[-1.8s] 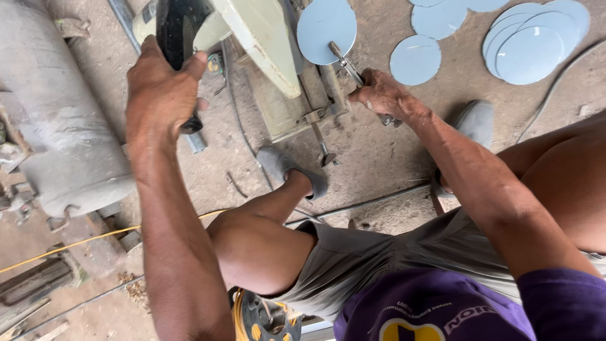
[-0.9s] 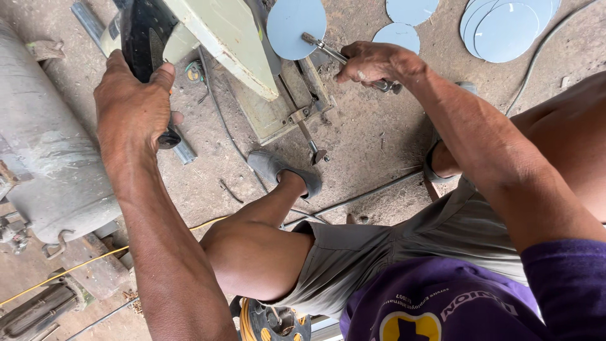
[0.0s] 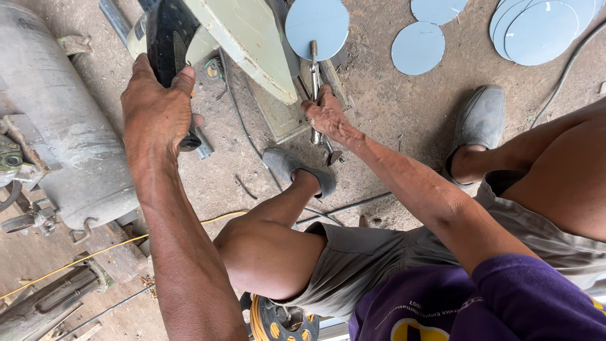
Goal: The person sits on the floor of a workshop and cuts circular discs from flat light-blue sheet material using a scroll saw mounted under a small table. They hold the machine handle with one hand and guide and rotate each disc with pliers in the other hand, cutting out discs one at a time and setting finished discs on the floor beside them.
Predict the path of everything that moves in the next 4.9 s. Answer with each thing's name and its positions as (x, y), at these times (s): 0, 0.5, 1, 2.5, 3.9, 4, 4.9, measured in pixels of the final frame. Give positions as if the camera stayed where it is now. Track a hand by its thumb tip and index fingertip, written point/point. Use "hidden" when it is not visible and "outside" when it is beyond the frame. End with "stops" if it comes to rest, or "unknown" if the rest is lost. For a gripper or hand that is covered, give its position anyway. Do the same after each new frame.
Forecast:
light-blue metal disc: (317, 27) (312, 19) (319, 29) (316, 34) (315, 25) (316, 26) (325, 43)
metal locking pliers: (315, 87) (328, 75) (351, 73) (330, 88) (319, 81) (324, 80) (379, 58)
left hand: (192, 72)/(156, 57) (193, 72)/(156, 57) (192, 68)/(148, 52) (186, 68)/(174, 64) (190, 68)/(153, 53) (191, 69)/(157, 55) (190, 66)/(164, 55)
right hand: (306, 100)/(310, 94) (321, 101)/(327, 89) (346, 96)/(349, 89) (327, 116)/(330, 102) (311, 97)/(307, 87) (316, 98)/(312, 90) (380, 78)/(386, 68)

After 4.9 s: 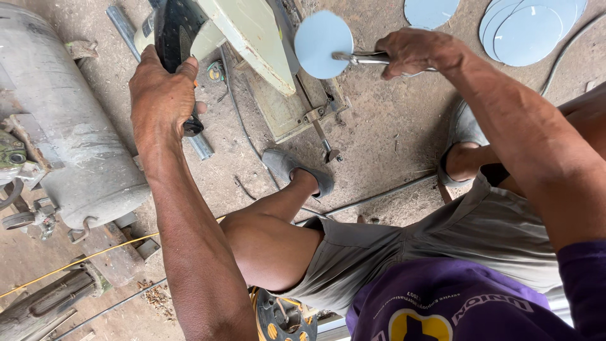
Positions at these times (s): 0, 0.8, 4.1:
light-blue metal disc: (323, 45) (322, 55) (312, 26)
metal locking pliers: (374, 59) (368, 73) (356, 24)
right hand: (376, 78)/(381, 69) (381, 90)/(381, 64) (360, 26)/(369, 15)

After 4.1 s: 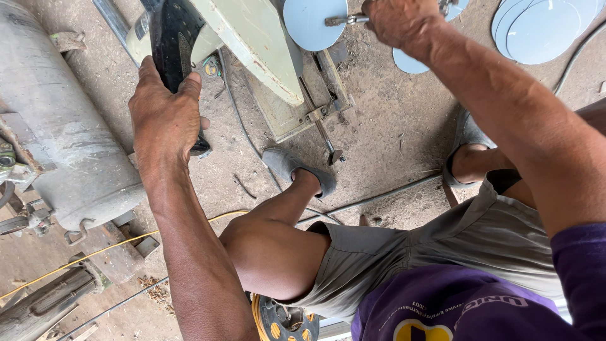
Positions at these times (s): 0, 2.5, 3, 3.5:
light-blue metal disc: (315, 20) hidden hidden (334, 27)
metal locking pliers: (362, 18) hidden hidden (384, 26)
left hand: (197, 77)/(169, 58) (197, 77)/(158, 58) stops

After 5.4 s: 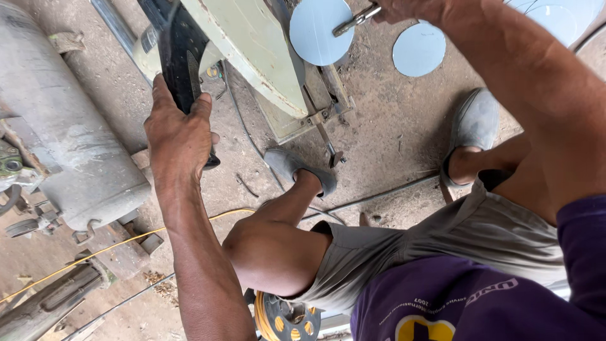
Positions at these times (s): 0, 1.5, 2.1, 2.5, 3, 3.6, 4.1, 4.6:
light-blue metal disc: (322, 30) (329, 39) (320, 54) (342, 42) (327, 38) (321, 29) (321, 33) (319, 18)
metal locking pliers: (367, 13) (353, 77) (351, 86) (375, 83) (344, 79) (338, 68) (342, 72) (346, 55)
right hand: (362, 23)/(376, 4) (357, 89)/(356, 73) (358, 106)/(366, 72) (365, 108)/(379, 83) (353, 73)/(347, 76) (335, 92)/(339, 65) (339, 95)/(341, 70) (345, 77)/(345, 57)

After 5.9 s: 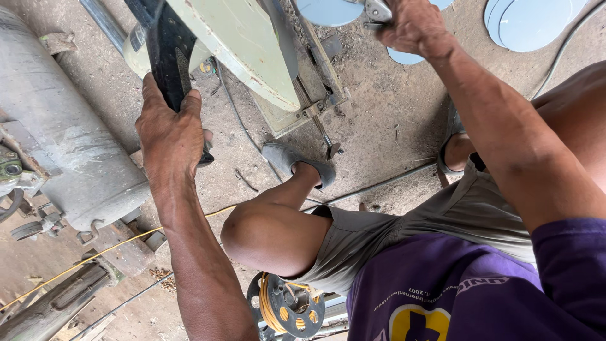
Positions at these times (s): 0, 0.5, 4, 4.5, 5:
light-blue metal disc: (329, 8) hidden (302, 7) (320, 29) hidden
metal locking pliers: (378, 11) hidden outside (357, 17) hidden

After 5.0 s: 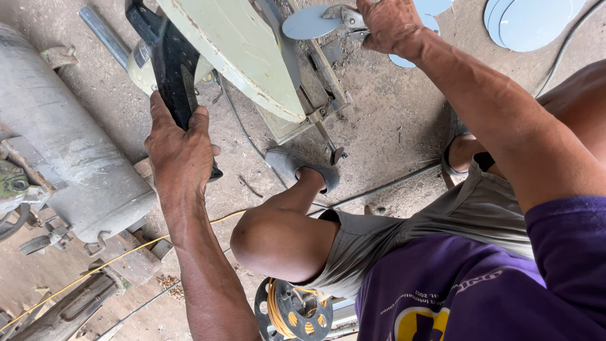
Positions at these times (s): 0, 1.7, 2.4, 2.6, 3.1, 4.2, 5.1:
light-blue metal disc: hidden hidden (306, 8) (303, 13) (307, 22) (310, 29) (316, 63)
metal locking pliers: hidden hidden (347, 33) (341, 37) (348, 41) (341, 32) (352, 86)

